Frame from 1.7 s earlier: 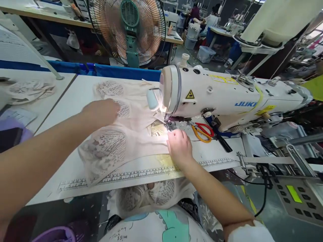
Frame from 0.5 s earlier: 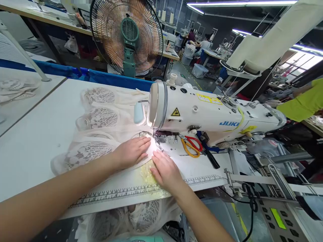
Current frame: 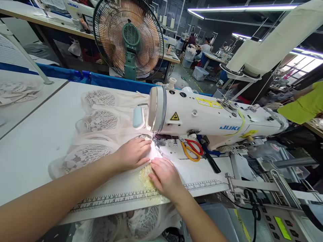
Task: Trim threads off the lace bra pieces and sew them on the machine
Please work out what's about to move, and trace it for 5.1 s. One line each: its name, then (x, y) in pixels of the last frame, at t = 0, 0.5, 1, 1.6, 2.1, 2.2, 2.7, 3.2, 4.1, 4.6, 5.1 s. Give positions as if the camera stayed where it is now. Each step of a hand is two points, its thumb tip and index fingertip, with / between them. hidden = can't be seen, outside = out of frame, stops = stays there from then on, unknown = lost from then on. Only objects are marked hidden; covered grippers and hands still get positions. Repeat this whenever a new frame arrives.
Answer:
pale pink lace bra: (97, 140) (96, 139) (96, 138) (99, 136) (101, 135) (101, 133) (105, 127) (102, 124) (107, 115) stops
pale pink lace bra: (126, 225) (126, 225) (126, 225) (126, 225) (126, 225) (126, 225) (126, 225) (132, 228) (145, 233) (190, 236) (126, 172)
left hand: (149, 158)/(149, 149) (151, 155)/(151, 146) (151, 154)/(151, 146) (152, 149)/(150, 143) (147, 155)/(154, 154) (146, 152)/(154, 153) (146, 142)/(151, 143) (116, 151)/(111, 159) (102, 241)/(118, 220) outside unknown
right hand: (151, 174)/(148, 166) (151, 172)/(148, 166) (152, 172)/(149, 166) (153, 171)/(150, 165) (154, 169)/(152, 165) (153, 169)/(152, 165) (154, 167)/(153, 166) (150, 212)/(145, 206) unknown

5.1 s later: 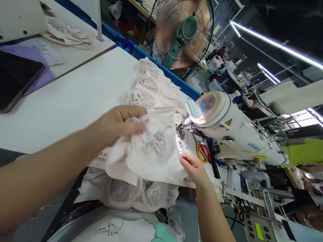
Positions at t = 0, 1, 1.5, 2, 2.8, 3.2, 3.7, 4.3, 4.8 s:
pale pink lace bra: (144, 147) (121, 131) (129, 128) (130, 127) (137, 126) (140, 126) (140, 125) (137, 120) (144, 120)
right hand: (181, 158)/(175, 162) (174, 151)/(169, 145) (178, 160)/(174, 153) (177, 158)/(173, 150) (175, 151)/(171, 144) (181, 152)/(176, 147) (181, 151)/(177, 147) (160, 161)/(159, 156) unknown

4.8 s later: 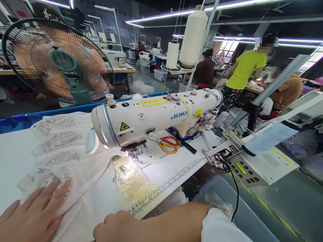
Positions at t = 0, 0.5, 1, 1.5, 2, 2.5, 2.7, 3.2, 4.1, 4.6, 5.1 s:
pale pink lace bra: (56, 204) (50, 206) (68, 189) (66, 190) (17, 214) (53, 198) (48, 198) (51, 195) (54, 190) (55, 187) (58, 186)

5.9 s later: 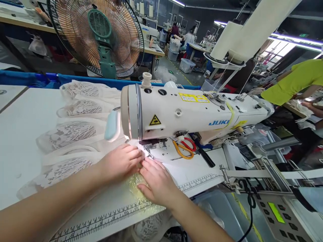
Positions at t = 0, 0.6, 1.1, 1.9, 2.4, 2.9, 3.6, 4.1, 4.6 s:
pale pink lace bra: (76, 152) (78, 150) (77, 149) (79, 134) (79, 104) stops
pale pink lace bra: (139, 229) (139, 229) (139, 229) (139, 229) (143, 239) (183, 232) (84, 184) (81, 180) (82, 183)
left hand: (140, 163)/(143, 159) (134, 160)/(143, 159) (132, 150)/(142, 151) (76, 183)/(82, 167) outside outside (31, 177)/(43, 157) (129, 171)/(135, 164) (137, 168)/(136, 159)
right hand: (138, 186)/(138, 173) (144, 180)/(142, 174) (146, 178)/(143, 175) (160, 239)/(156, 225) (155, 219)/(159, 212) outside/(183, 241) (138, 165)/(128, 159) (137, 170)/(135, 170) (145, 202)/(137, 192)

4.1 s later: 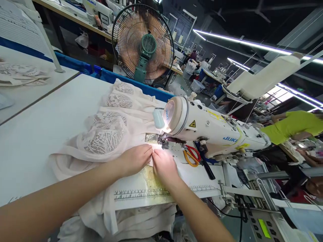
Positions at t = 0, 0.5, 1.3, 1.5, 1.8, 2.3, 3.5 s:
pale pink lace bra: (98, 158) (100, 160) (99, 155) (98, 157) (98, 155) (100, 154) (103, 152)
left hand: (150, 159)/(153, 155) (155, 158)/(154, 151) (155, 149)/(155, 149) (149, 157)/(156, 155) (148, 155)/(153, 157) (152, 154)/(155, 154) (152, 149)/(155, 150)
right hand: (154, 160)/(152, 160) (159, 186)/(154, 177) (153, 174)/(150, 162) (152, 171)/(150, 157) (159, 173)/(156, 165) (166, 174)/(163, 168) (167, 175)/(163, 169)

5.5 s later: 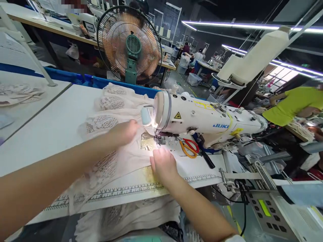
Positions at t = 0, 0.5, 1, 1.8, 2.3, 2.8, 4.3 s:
pale pink lace bra: (108, 147) (107, 142) (104, 140) (106, 140) (105, 139) (108, 134) (107, 132)
right hand: (153, 157)/(152, 158) (140, 170)/(140, 161) (131, 170)/(136, 163) (152, 174)/(152, 162) (151, 174)/(152, 163) (151, 173)/(152, 162) (154, 170)/(153, 163)

